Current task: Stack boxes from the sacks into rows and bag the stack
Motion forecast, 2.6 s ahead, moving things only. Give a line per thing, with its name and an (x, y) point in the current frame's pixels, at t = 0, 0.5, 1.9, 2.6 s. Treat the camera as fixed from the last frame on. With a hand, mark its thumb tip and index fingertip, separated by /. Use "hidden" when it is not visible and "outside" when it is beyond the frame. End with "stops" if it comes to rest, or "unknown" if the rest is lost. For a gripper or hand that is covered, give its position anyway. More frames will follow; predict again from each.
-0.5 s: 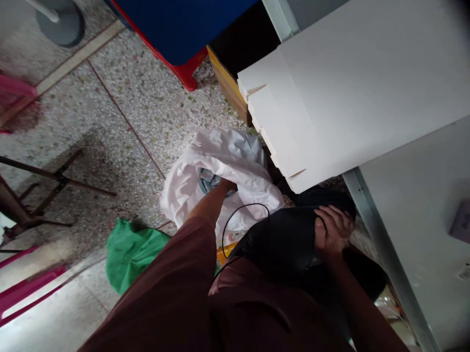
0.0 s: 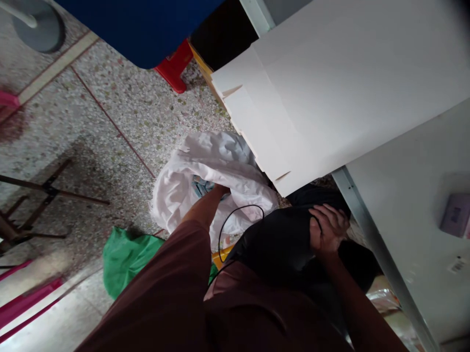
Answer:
bunch of four light blue boxes: hidden hidden (377, 282) (452, 273)
right hand: (312, 221)/(310, 210) (314, 220)/(310, 212) outside outside

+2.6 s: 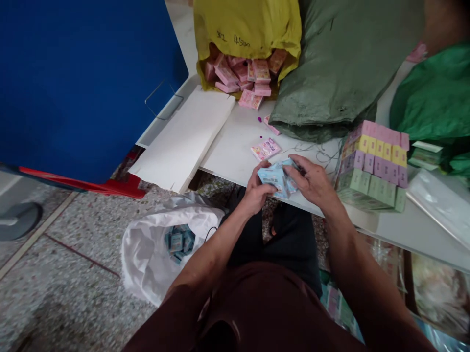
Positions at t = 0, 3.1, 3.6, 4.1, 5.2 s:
bunch of four light blue boxes: (279, 178) (292, 176) stops
white sack: (165, 246) (165, 246) (165, 246) (165, 246) (178, 244)
left hand: (278, 185)/(270, 163) (187, 240)/(179, 237) unknown
right hand: (285, 168)/(285, 159) (230, 203)/(228, 203) (228, 202)/(227, 204) (228, 203)/(227, 205) (204, 234)/(200, 227)

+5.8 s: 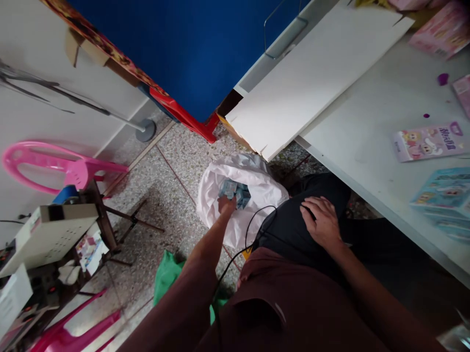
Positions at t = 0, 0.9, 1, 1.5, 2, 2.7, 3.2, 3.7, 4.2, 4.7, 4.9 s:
light blue box: hidden hidden hidden (239, 198) (334, 222) (423, 279) (395, 261) (467, 291) (460, 294) outside outside
light blue box: hidden hidden hidden (222, 192) (308, 198) (380, 236) (370, 229) (386, 245) (380, 252) (380, 227) (388, 217)
left hand: (236, 197)/(230, 195) (243, 194)/(237, 196) (240, 193)/(235, 197) (227, 201)/(228, 209) (312, 229)/(294, 230) (375, 260)/(383, 196) (368, 238)/(374, 228) (385, 281)/(395, 214) (384, 294)/(385, 217) (388, 261)/(380, 201) (403, 254)/(386, 191)
right hand: (302, 208)/(299, 203) (303, 202)/(299, 195) (303, 202)/(299, 195) (295, 203)/(295, 197) (326, 244)/(342, 226) (428, 274)/(452, 278) (395, 263)/(419, 253) (415, 298)/(440, 255) (432, 317)/(413, 255) outside outside

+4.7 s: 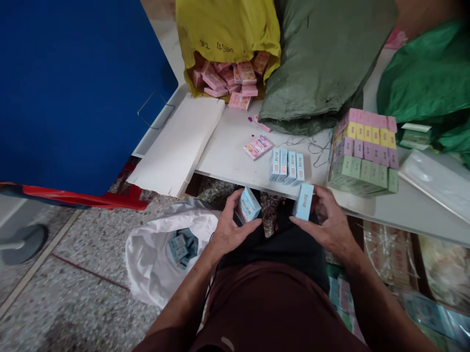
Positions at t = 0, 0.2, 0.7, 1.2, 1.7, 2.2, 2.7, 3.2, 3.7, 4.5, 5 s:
light blue box: (303, 201) (317, 189) (313, 178) (311, 168) stops
light blue box: (250, 204) (248, 197) (251, 187) (270, 204) (268, 208) (268, 210) (270, 219) (270, 220) (269, 222) (269, 219) (267, 218)
left hand: (261, 221)/(244, 191) (261, 213)/(243, 184) (266, 198)/(245, 174) (268, 218)/(266, 189) (276, 223)/(267, 194) (274, 226)/(268, 196) (270, 235)/(274, 206) (271, 237)/(273, 207) (271, 239)/(271, 209) (277, 239)/(272, 205) (277, 237)/(269, 204)
right hand: (294, 219)/(305, 187) (305, 203)/(312, 183) unknown

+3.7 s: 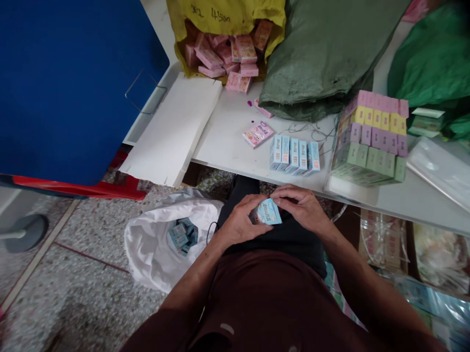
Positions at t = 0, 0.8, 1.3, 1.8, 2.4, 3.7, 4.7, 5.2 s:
light blue box: (269, 212) (268, 209) (266, 208) (267, 208) (268, 207) (268, 152) (267, 159) (269, 157)
left hand: (270, 229)/(271, 199) (276, 229)/(272, 195) (276, 227)/(269, 194) (277, 227)/(271, 196) (277, 226)/(272, 196) (275, 139)/(263, 154) (281, 153)/(261, 164) (290, 155)/(265, 163)
right hand: (275, 200)/(270, 199) (273, 198)/(269, 194) (271, 206)/(268, 194) (275, 210)/(271, 194) (277, 214)/(274, 197) (316, 160)/(323, 145) unknown

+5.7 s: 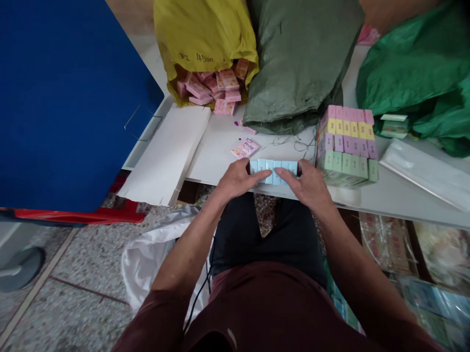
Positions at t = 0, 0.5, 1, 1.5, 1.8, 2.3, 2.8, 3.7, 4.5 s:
bunch of four light blue boxes: (273, 172) (268, 172) (260, 175) (283, 179) (294, 187) (328, 202) (355, 196) (354, 193) (351, 190)
light blue box: (293, 171) (286, 173) (272, 175) (304, 177) (312, 186) (357, 205) (385, 200) (380, 197) (378, 195)
light blue box: (254, 170) (251, 172) (242, 180) (261, 182) (280, 189) (296, 200) (326, 191) (330, 188) (329, 185)
left hand: (269, 172)/(255, 170) (264, 190)/(252, 179) (245, 190)/(243, 197) (271, 203)/(254, 193) (293, 217)/(276, 205) (304, 221)/(297, 206) (336, 211)/(326, 196) (352, 198)/(323, 194) (354, 189)/(322, 193)
right hand: (277, 170)/(292, 176) (271, 189)/(281, 182) (262, 195)/(274, 188) (281, 204)/(300, 179) (295, 212)/(307, 189) (324, 227)/(356, 207) (354, 217)/(383, 204) (367, 202)/(370, 188) (368, 190)/(359, 186)

